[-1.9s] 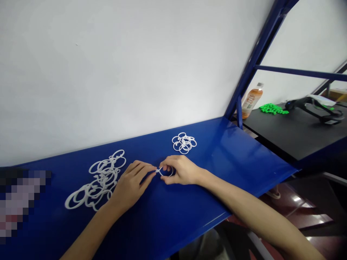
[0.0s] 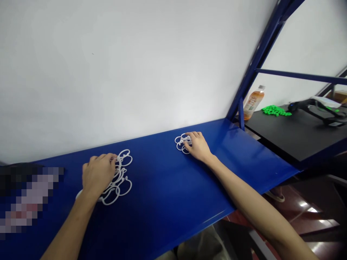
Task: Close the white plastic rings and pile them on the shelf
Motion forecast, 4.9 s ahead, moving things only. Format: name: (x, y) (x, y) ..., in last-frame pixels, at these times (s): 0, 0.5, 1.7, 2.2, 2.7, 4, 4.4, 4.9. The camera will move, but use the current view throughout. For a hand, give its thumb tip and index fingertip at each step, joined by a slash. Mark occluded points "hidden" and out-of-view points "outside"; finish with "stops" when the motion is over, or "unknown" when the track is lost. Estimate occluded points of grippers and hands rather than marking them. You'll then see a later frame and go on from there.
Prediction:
white plastic ring: (126, 160) (133, 158) (168, 165) (190, 139) hidden hidden hidden hidden
white plastic ring: (124, 153) (124, 153) (124, 153) (134, 157) (150, 157) (166, 181) (166, 175) (193, 137)
white plastic ring: hidden hidden hidden hidden hidden (132, 164) (132, 164) (141, 165)
left hand: (115, 159)/(117, 158) (128, 154)/(125, 158) (152, 166)/(149, 156) (135, 161)/(138, 158) (146, 164)/(153, 163) (158, 173)/(161, 175) (158, 170)/(156, 165) (141, 163)/(139, 162)
right hand: (185, 141)/(184, 135) (175, 148)/(173, 142) (168, 161)/(164, 161) (191, 137)/(189, 137) (192, 134)/(191, 134) (164, 177)/(160, 176) (162, 173)/(160, 169) (191, 133)/(192, 134)

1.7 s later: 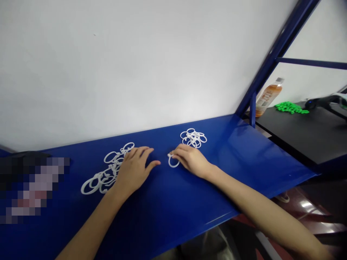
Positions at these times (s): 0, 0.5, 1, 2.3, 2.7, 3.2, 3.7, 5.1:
white plastic ring: (173, 161) (196, 134) hidden hidden hidden hidden hidden hidden
white plastic ring: (128, 147) (139, 151) (156, 152) (172, 177) (172, 171) (200, 133) hidden hidden
white plastic ring: hidden hidden hidden (137, 158) (137, 158) (146, 160) (154, 162) (170, 163)
left hand: (157, 161)/(153, 151) (139, 154)/(142, 152) (151, 159)/(158, 157) (163, 168)/(166, 171) (163, 165)/(161, 160) (146, 158)/(143, 156) (158, 162)/(156, 160) (163, 164)/(162, 160)
right hand: (174, 156)/(170, 156) (198, 132)/(196, 133) (199, 130)/(198, 129) (169, 173)/(165, 171) (168, 169)/(165, 164) (198, 128)/(198, 130) (190, 133)/(189, 133) (171, 162)/(167, 159)

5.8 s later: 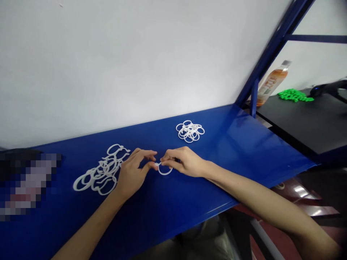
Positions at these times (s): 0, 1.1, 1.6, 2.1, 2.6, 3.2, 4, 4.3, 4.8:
white plastic ring: (165, 168) (197, 125) hidden hidden hidden hidden hidden hidden hidden
white plastic ring: (114, 149) (126, 153) (124, 155) (162, 155) (163, 157) (166, 159) (190, 126) hidden hidden
white plastic ring: hidden hidden hidden (123, 154) (123, 154) (123, 154) (128, 153) (133, 153) (160, 154)
left hand: (155, 158)/(156, 154) (122, 149)/(127, 146) (135, 146)/(133, 144) (155, 157)/(155, 155) (156, 157)/(156, 159) (157, 159)/(158, 164) (136, 150)/(129, 142) (138, 153)/(139, 150) (155, 156)/(153, 152)
right hand: (162, 165)/(163, 165) (198, 118)/(196, 121) (192, 119)/(190, 119) (164, 164)/(159, 149) (163, 172)/(158, 152) (167, 167)/(160, 156) (187, 132)/(185, 121) (189, 129)/(190, 119) (163, 166)/(157, 147)

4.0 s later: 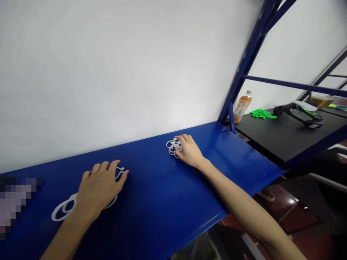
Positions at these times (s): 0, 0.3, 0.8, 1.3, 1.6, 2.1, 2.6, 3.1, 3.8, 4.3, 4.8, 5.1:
white plastic ring: (118, 173) (123, 172) (150, 171) (157, 177) (175, 144) hidden hidden hidden hidden hidden hidden hidden
white plastic ring: hidden hidden hidden hidden hidden (118, 175) (124, 171) (148, 173) (157, 168) (152, 190) (187, 138) (192, 140)
left hand: (127, 169)/(119, 162) (127, 172)/(128, 170) (145, 173)/(143, 170) (151, 180)/(151, 181) (126, 170)/(123, 163) (122, 165)/(128, 163) (130, 172)/(130, 166) (148, 178)/(151, 164) (142, 176)/(146, 165) (146, 177)/(147, 180) (143, 178)/(147, 172) (138, 181)/(148, 171)
right hand: (176, 148)/(174, 138) (178, 146)/(178, 136) (153, 183)/(148, 164) (156, 187)/(152, 175) (169, 152)/(167, 142) (183, 140)/(185, 139) (179, 140)/(181, 134) (155, 170)/(153, 170) (159, 162)/(162, 165) (151, 186)/(152, 187) (188, 136)/(185, 136) (192, 139)/(191, 137)

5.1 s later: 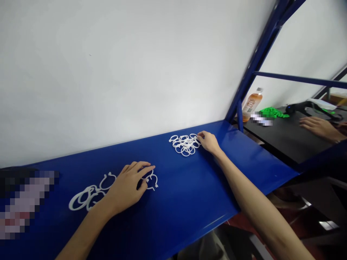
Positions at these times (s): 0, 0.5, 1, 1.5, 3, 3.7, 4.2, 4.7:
white plastic ring: (146, 174) (141, 175) (155, 171) (163, 183) (192, 132) hidden hidden hidden
white plastic ring: (151, 181) (151, 181) (151, 181) (151, 181) (153, 179) (159, 175) (161, 176) (160, 189)
left hand: (146, 177)/(156, 167) (145, 168)/(148, 166) (156, 172)/(158, 167) (155, 174)/(157, 178) (158, 188)/(160, 172) (157, 176)/(157, 164) (155, 171)/(152, 171) (157, 175)/(157, 181)
right hand: (198, 137)/(197, 136) (195, 133)/(195, 129) (160, 169)/(161, 169) (160, 178)/(163, 180) (190, 126)/(188, 128) (157, 187)/(155, 170) (163, 174)/(160, 172) (161, 186)/(161, 185)

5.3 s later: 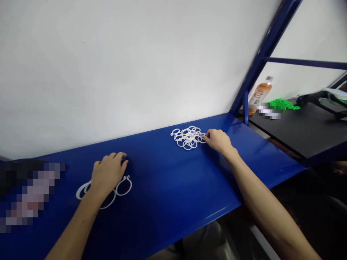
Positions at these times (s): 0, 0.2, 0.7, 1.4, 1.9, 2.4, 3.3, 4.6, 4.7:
white plastic ring: (114, 173) (115, 173) (117, 172) (159, 168) (163, 171) (164, 182) (201, 144) stops
white plastic ring: (124, 187) (124, 187) (124, 187) (124, 187) (124, 187) (124, 187) (140, 174) (164, 183) (164, 184)
left hand: (126, 159)/(126, 157) (135, 160)/(138, 157) (119, 166)/(121, 163) (161, 166)/(154, 164) (160, 167)/(155, 165) (160, 175)/(160, 169) (142, 169)/(137, 169) (165, 177)/(159, 181) (165, 179)/(159, 182)
right hand: (207, 136)/(208, 137) (205, 135)/(207, 138) (201, 131)/(203, 131) (162, 180)/(161, 166) (167, 169)/(168, 172) (165, 179)/(164, 182) (201, 134)/(203, 137) (165, 179)/(164, 182) (165, 179)/(165, 183)

